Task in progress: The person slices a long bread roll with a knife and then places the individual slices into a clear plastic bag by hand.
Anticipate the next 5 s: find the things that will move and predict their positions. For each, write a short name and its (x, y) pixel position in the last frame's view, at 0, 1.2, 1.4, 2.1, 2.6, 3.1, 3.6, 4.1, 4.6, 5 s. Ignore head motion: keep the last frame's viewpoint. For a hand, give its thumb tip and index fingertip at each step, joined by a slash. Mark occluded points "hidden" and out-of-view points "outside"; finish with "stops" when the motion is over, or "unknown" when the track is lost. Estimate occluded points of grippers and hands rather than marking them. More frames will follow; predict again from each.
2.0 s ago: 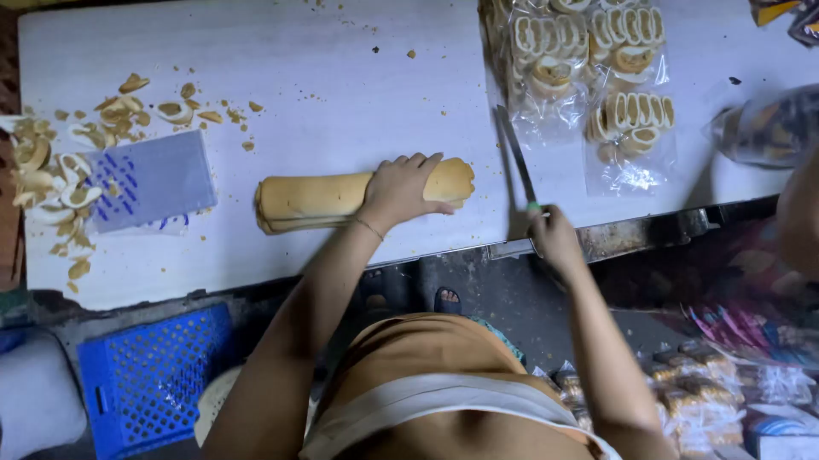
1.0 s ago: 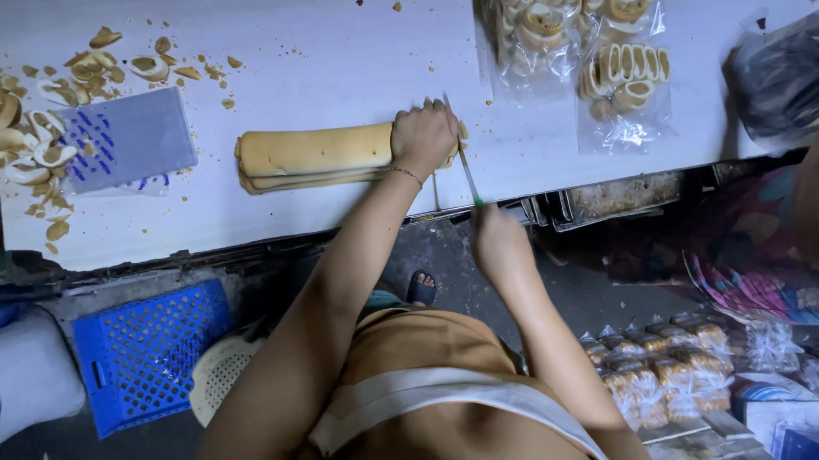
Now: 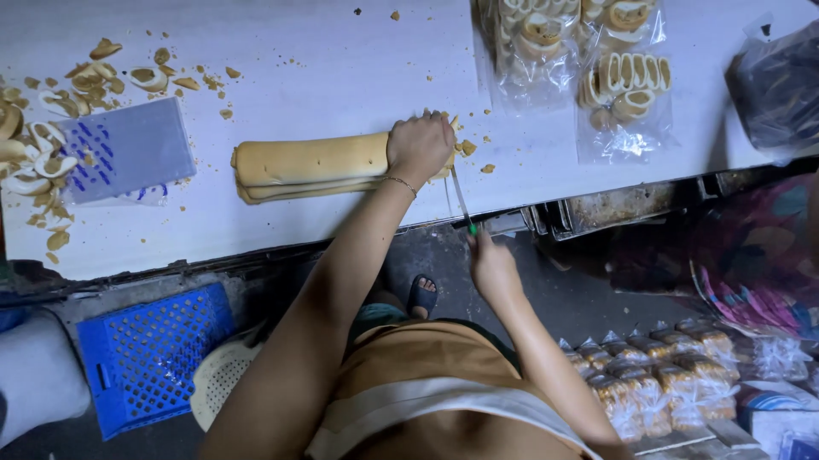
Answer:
long knife with green handle: (463, 204) (538, 133) (538, 133) (538, 133) (538, 133) (538, 133) (530, 153) (485, 210) (476, 188) (470, 194)
stack of long bread rolls: (342, 165) (360, 150) (360, 150) (360, 150) (360, 150) (360, 150) (359, 166) stops
left hand: (443, 119)/(434, 131) (453, 227)/(460, 237) (457, 236)/(469, 248) (472, 188)/(504, 194) (456, 209)/(471, 213) (105, 162)/(84, 179) (459, 128)/(453, 148) (451, 120)/(441, 147) (469, 119)/(444, 115) (481, 128)/(441, 129)
right hand: (470, 239)/(475, 237) (450, 148)/(443, 133) (473, 142)/(470, 134) (467, 205)/(468, 191) (453, 234)/(452, 218) (570, 163)/(587, 150) (540, 179)/(547, 179) (496, 250)/(500, 239) (493, 209)/(501, 218) (490, 208)/(496, 219)

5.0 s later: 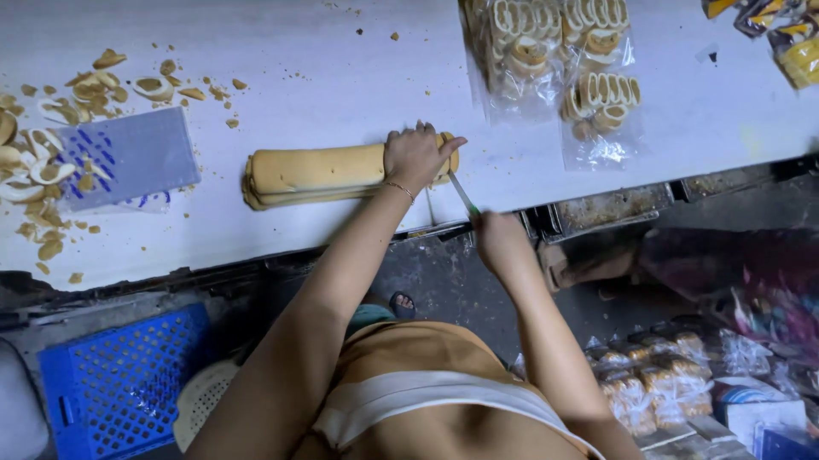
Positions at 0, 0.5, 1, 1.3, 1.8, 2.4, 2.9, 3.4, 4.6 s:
long knife with green handle: (463, 194) (443, 179) (434, 184) (443, 200) (487, 210) (456, 197) (444, 200) (429, 183) (441, 196)
left hand: (463, 142)/(425, 145) (459, 140)/(420, 146) (457, 140)/(421, 149) (457, 139)/(419, 146) (430, 127)/(419, 144) (429, 128)/(416, 137) (450, 136)/(413, 124) (446, 134)/(409, 136) (429, 131)/(407, 123)
right hand: (475, 216)/(482, 227) (453, 206)/(460, 210) (443, 208)/(450, 213) (449, 221)/(454, 225) (493, 252)/(495, 250) (478, 227)/(483, 234) (461, 226)/(468, 228) (437, 204)/(444, 208) (465, 231)/(469, 234)

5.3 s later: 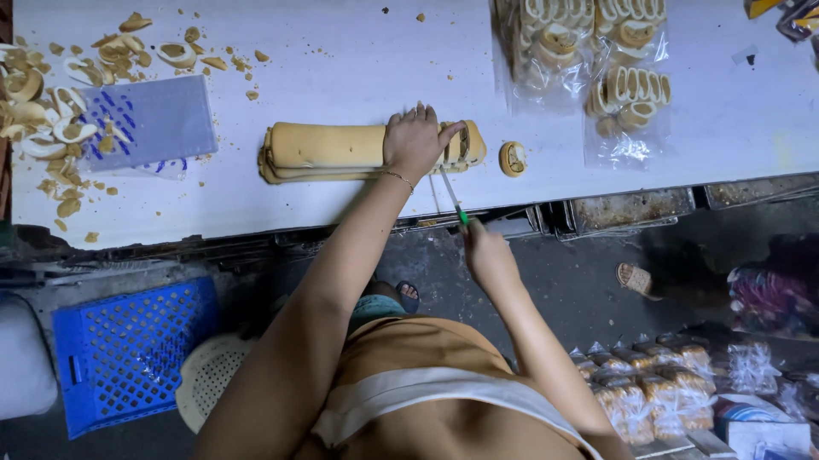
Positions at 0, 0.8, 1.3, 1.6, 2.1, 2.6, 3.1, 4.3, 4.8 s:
long knife with green handle: (454, 198) (474, 185) (440, 150) (434, 153) (428, 161) (429, 174) (445, 218) (440, 196) (436, 197)
left hand: (460, 126)/(427, 111) (432, 117)/(419, 127) (428, 117)/(417, 121) (449, 121)/(418, 108) (448, 123)/(414, 113) (447, 120)/(410, 122) (446, 113)/(413, 119) (423, 122)/(408, 120) (440, 130)/(406, 114)
right hand: (465, 231)/(469, 227) (490, 249)/(495, 241) (455, 183)/(459, 195) (442, 180)/(449, 187) (442, 192)/(447, 192) (440, 208)/(447, 200) (456, 261)/(465, 248) (456, 239)/(460, 237) (450, 233)/(454, 231)

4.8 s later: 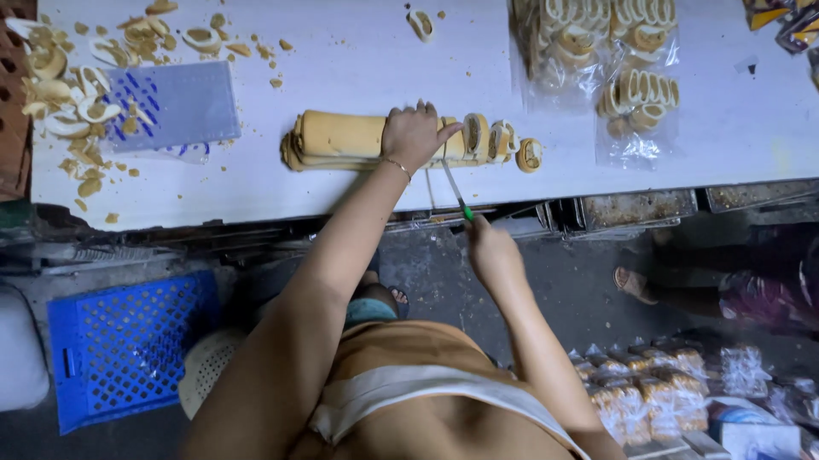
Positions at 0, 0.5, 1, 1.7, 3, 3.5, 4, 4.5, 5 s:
long knife with green handle: (457, 190) (444, 181) (486, 209) (452, 186) (447, 224) (439, 152) (427, 144) (423, 151) (417, 153)
left hand: (463, 124)/(426, 107) (459, 127)/(422, 120) (442, 106)/(425, 121) (435, 116)/(419, 124) (449, 122)/(411, 122) (424, 115)/(411, 127) (445, 124)/(411, 117) (447, 121)/(408, 124) (445, 120)/(406, 124)
right hand: (471, 226)/(474, 225) (451, 210)/(455, 212) (497, 273)/(499, 262) (468, 229)/(472, 228) (465, 277)/(468, 268) (449, 199)/(455, 200) (437, 168)/(443, 176) (436, 182)/(441, 184) (425, 182)/(431, 183)

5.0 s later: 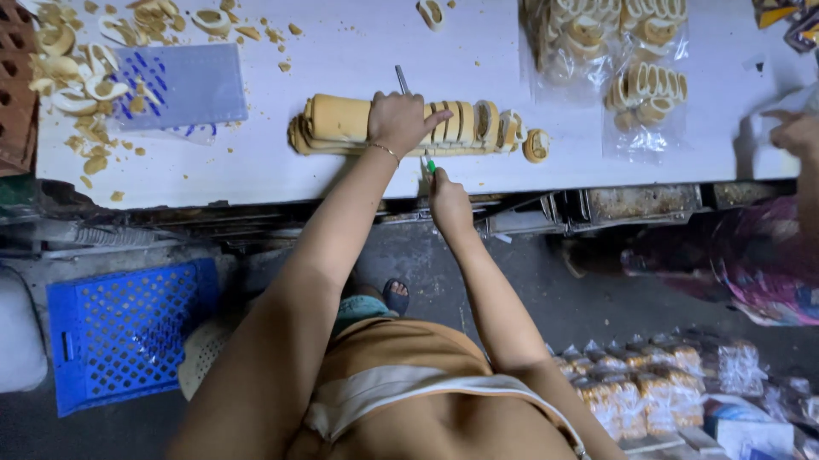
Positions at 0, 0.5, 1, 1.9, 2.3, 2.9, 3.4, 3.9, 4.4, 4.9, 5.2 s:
long knife with green handle: (424, 147) (455, 173) (435, 152) (430, 181) (422, 166) (433, 162) (433, 164) (423, 169) (409, 149) (453, 208) (419, 151)
left hand: (453, 113)/(413, 117) (422, 107)/(405, 113) (420, 103)/(407, 116) (439, 106)/(403, 107) (440, 107)/(401, 115) (413, 100)/(401, 117) (422, 100)/(400, 107) (434, 107)/(397, 116) (430, 105)/(394, 115) (419, 94)/(392, 107) (396, 102)/(391, 113)
right hand: (431, 176)/(437, 177) (466, 230)/(472, 223) (446, 192)/(453, 199) (439, 218)/(447, 215) (429, 199)/(435, 197) (444, 207)/(449, 202) (446, 204)/(453, 213) (431, 197)/(437, 198) (421, 179)/(424, 179) (459, 267)/(464, 260) (431, 204)/(437, 201)

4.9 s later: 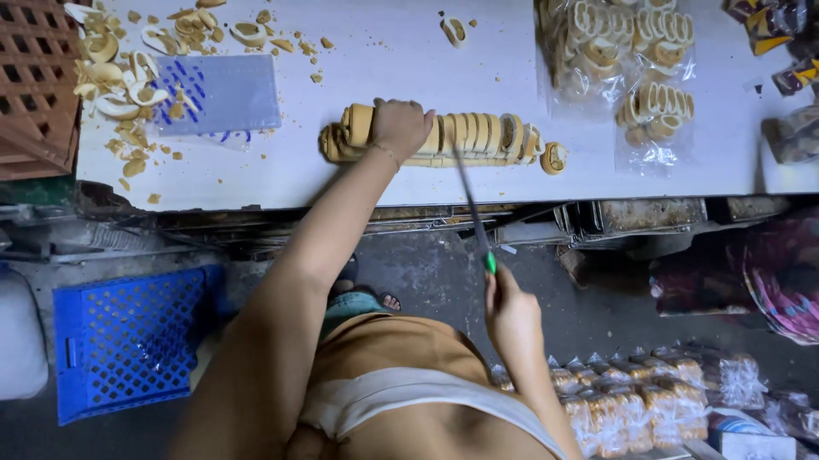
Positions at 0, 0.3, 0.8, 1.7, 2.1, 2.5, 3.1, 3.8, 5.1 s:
long knife with green handle: (476, 220) (442, 165) (439, 162) (417, 155) (447, 234) (430, 166) (410, 130) (432, 196) (424, 173)
left hand: (439, 111)/(412, 123) (417, 118)/(411, 128) (443, 115)/(413, 117) (442, 115)/(405, 128) (440, 114)/(404, 127) (411, 120)/(401, 132) (432, 116)/(399, 118) (434, 116)/(398, 120) (404, 108)/(391, 121)
right hand: (483, 278)/(486, 271) (454, 216)/(459, 213) (452, 193)/(455, 200) (425, 180)/(429, 181) (468, 279)/(470, 267) (444, 217)/(450, 210) (421, 159)/(427, 168) (446, 237)/(451, 228) (439, 222)/(445, 213)

